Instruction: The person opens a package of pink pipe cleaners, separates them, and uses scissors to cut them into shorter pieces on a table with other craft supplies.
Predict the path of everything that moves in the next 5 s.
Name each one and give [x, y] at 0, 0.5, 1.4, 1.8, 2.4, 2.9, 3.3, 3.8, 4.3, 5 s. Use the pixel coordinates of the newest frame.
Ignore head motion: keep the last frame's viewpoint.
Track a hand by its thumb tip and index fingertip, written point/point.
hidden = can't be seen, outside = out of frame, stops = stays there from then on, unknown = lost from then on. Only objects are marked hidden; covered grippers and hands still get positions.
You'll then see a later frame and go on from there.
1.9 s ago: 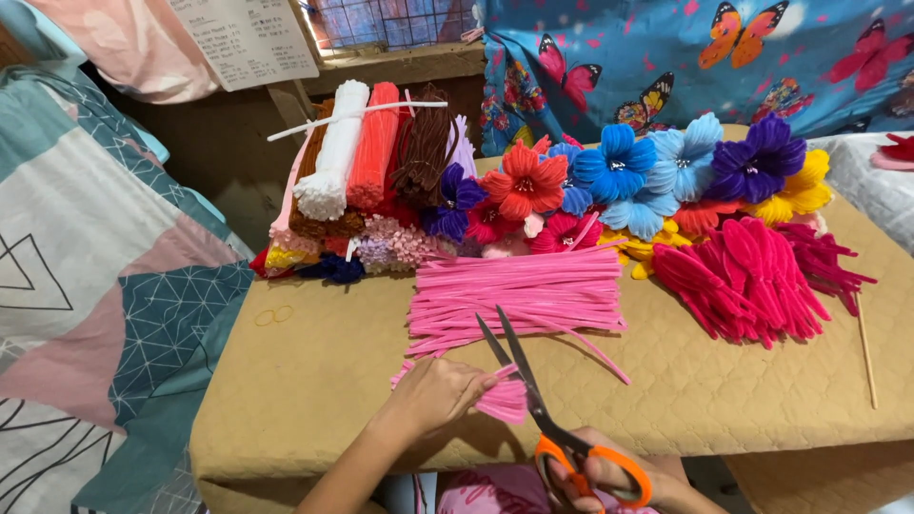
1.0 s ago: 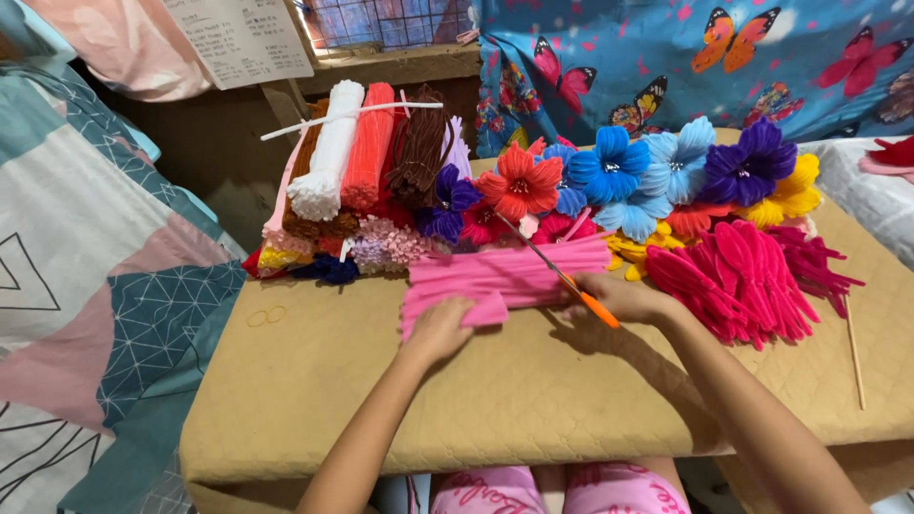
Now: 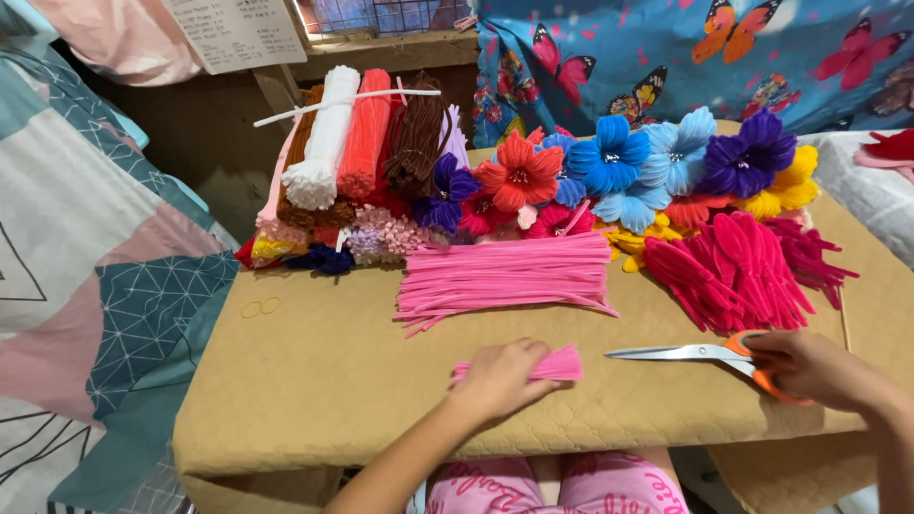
bunch of short pink pipe cleaners: [518, 367] [531, 347] stops
bunch of long pink pipe cleaners: hidden hidden [515, 252] [523, 248] [519, 204] [535, 356] [535, 364] [516, 387] [518, 388] [513, 381]
left hand: [565, 384]/[548, 362] [545, 325]/[523, 288] [544, 321]/[510, 288] [535, 314]/[514, 281] [508, 277]/[505, 254] [523, 290]/[558, 280] [530, 304]/[561, 297] [537, 340]/[553, 382] [536, 343]/[548, 382] [503, 311]/[530, 323]
right hand: [773, 373]/[755, 373] [568, 282]/[561, 266] [530, 262]/[525, 240] [538, 258]/[531, 242] [549, 247]/[562, 261] [544, 413]/[533, 428] [536, 421]/[518, 430] [544, 317]/[537, 304] [543, 302]/[544, 306] [567, 311]/[565, 293]

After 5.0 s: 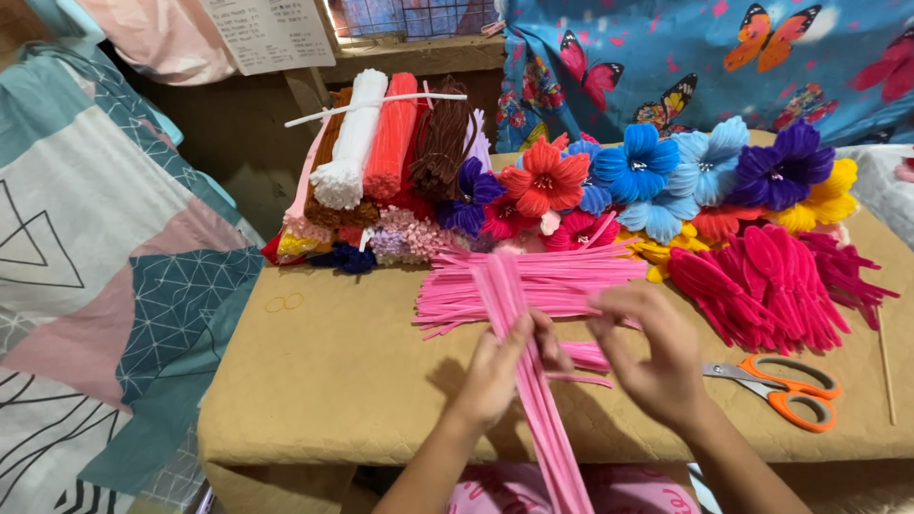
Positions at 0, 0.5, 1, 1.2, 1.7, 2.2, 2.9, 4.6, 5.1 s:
bunch of long pink pipe cleaners: [534, 388] [532, 380] [529, 386] [532, 386] [525, 382] [538, 386] [546, 388] [553, 387] [555, 388]
left hand: [526, 318]/[553, 330] [529, 304]/[551, 315] [515, 277]/[532, 276] [513, 278]/[534, 281] [493, 265]/[509, 283] [511, 275]/[535, 284] [538, 300]/[566, 303] [559, 311]/[580, 331] [560, 311]/[579, 331]
right hand: [593, 320]/[592, 302] [545, 433]/[508, 424] [551, 424]/[511, 427] [547, 434]/[511, 427] [545, 403]/[502, 400] [524, 387]/[509, 389] [539, 381]/[526, 400] unknown

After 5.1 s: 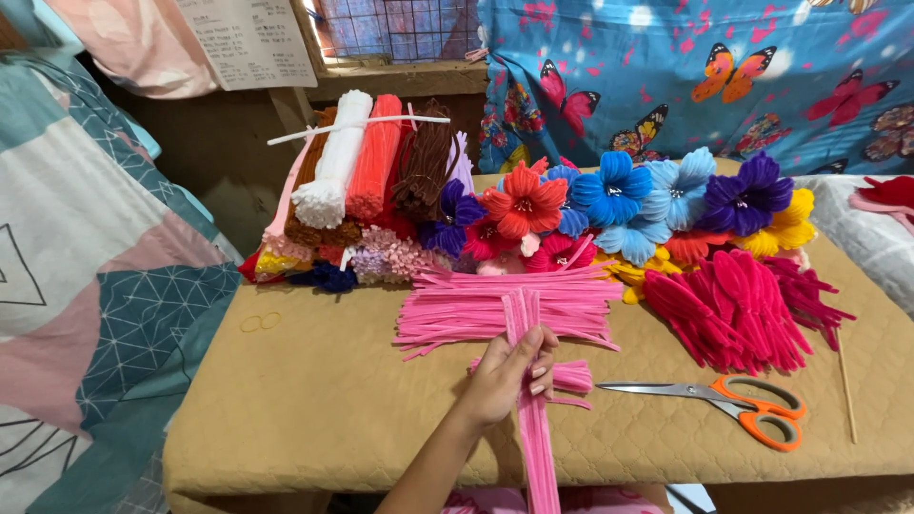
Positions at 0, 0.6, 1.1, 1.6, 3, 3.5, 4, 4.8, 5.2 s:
bunch of long pink pipe cleaners: [533, 408] [526, 402] [525, 393] [530, 407] [510, 342] [504, 335] [499, 337] [495, 377] [510, 378]
left hand: [539, 331]/[557, 351] [518, 308]/[540, 321] [515, 291]/[534, 304] [522, 301]/[539, 312] [499, 294]/[519, 310] [493, 295]/[515, 311] [467, 302]/[494, 322] [502, 371]/[508, 354] [516, 382]/[511, 371]

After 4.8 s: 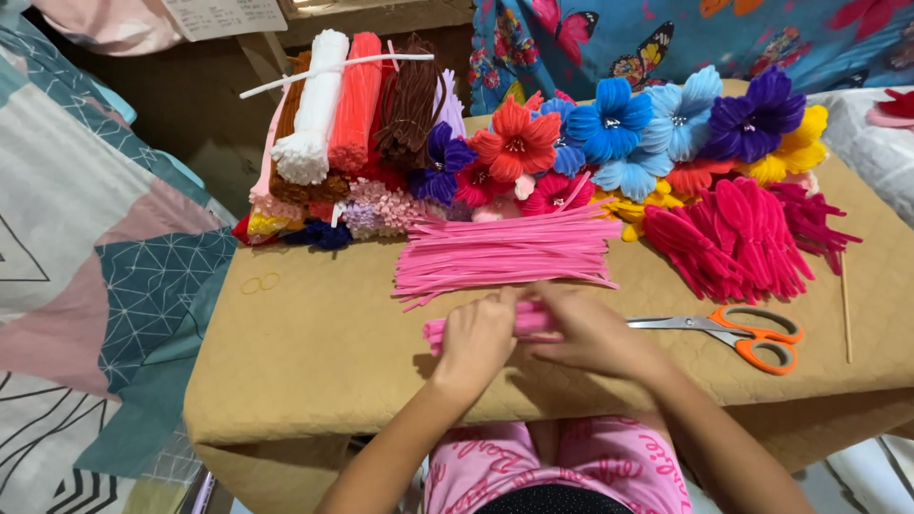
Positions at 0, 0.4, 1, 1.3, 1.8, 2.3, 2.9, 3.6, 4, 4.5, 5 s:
orange-handled scissors: [706, 324] [706, 324] [706, 324] [706, 324] [706, 324] [706, 324] [718, 331] [681, 348] [644, 366] [565, 404] [554, 382]
bunch of long pink pipe cleaners: [493, 324] [507, 325] [508, 332] [508, 332] [507, 332] [507, 333] [477, 325] [458, 301] [460, 310] [487, 330] [492, 342]
left hand: [500, 318]/[505, 301] [513, 328]/[509, 318] [519, 335]/[512, 327] [517, 335]/[510, 327] [520, 337]/[512, 331] [522, 336]/[512, 331] [492, 298]/[479, 337] [467, 276]/[456, 328] [467, 285]/[451, 332] [501, 307]/[495, 357] [507, 326]/[486, 368]
right hand: [535, 351]/[529, 294] [541, 298]/[538, 287] [546, 292]/[574, 325] [548, 287]/[575, 324] [552, 288]/[577, 324] [555, 288]/[574, 326] [763, 368]/[755, 338] unknown

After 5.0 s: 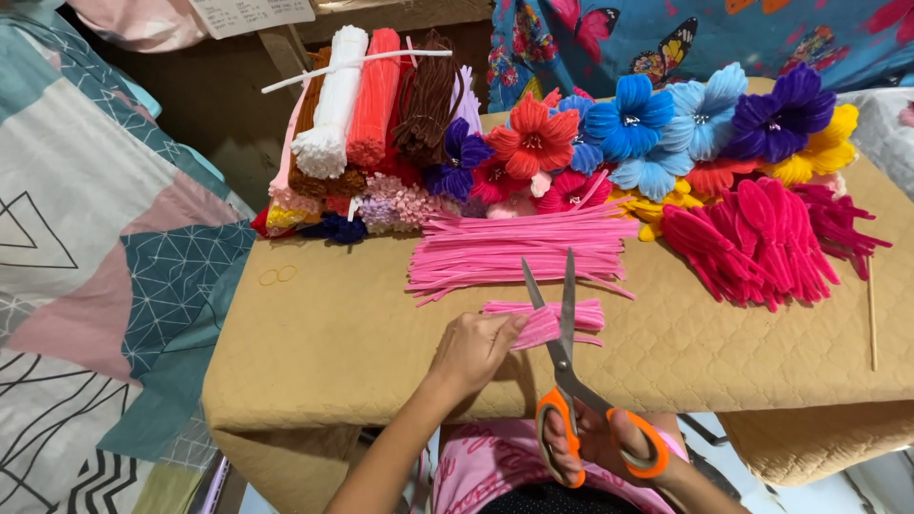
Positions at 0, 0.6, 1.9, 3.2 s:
orange-handled scissors: [564, 374] [553, 363] [538, 369] [561, 374]
bunch of long pink pipe cleaners: [503, 336] [495, 332] [475, 342] [490, 355]
left hand: [518, 320]/[497, 361] [513, 320]/[512, 338] [503, 342]/[481, 353] [516, 342]/[541, 347]
right hand: [618, 414]/[562, 437] [616, 391]/[544, 416] [587, 390]/[546, 424] [598, 455]/[546, 402]

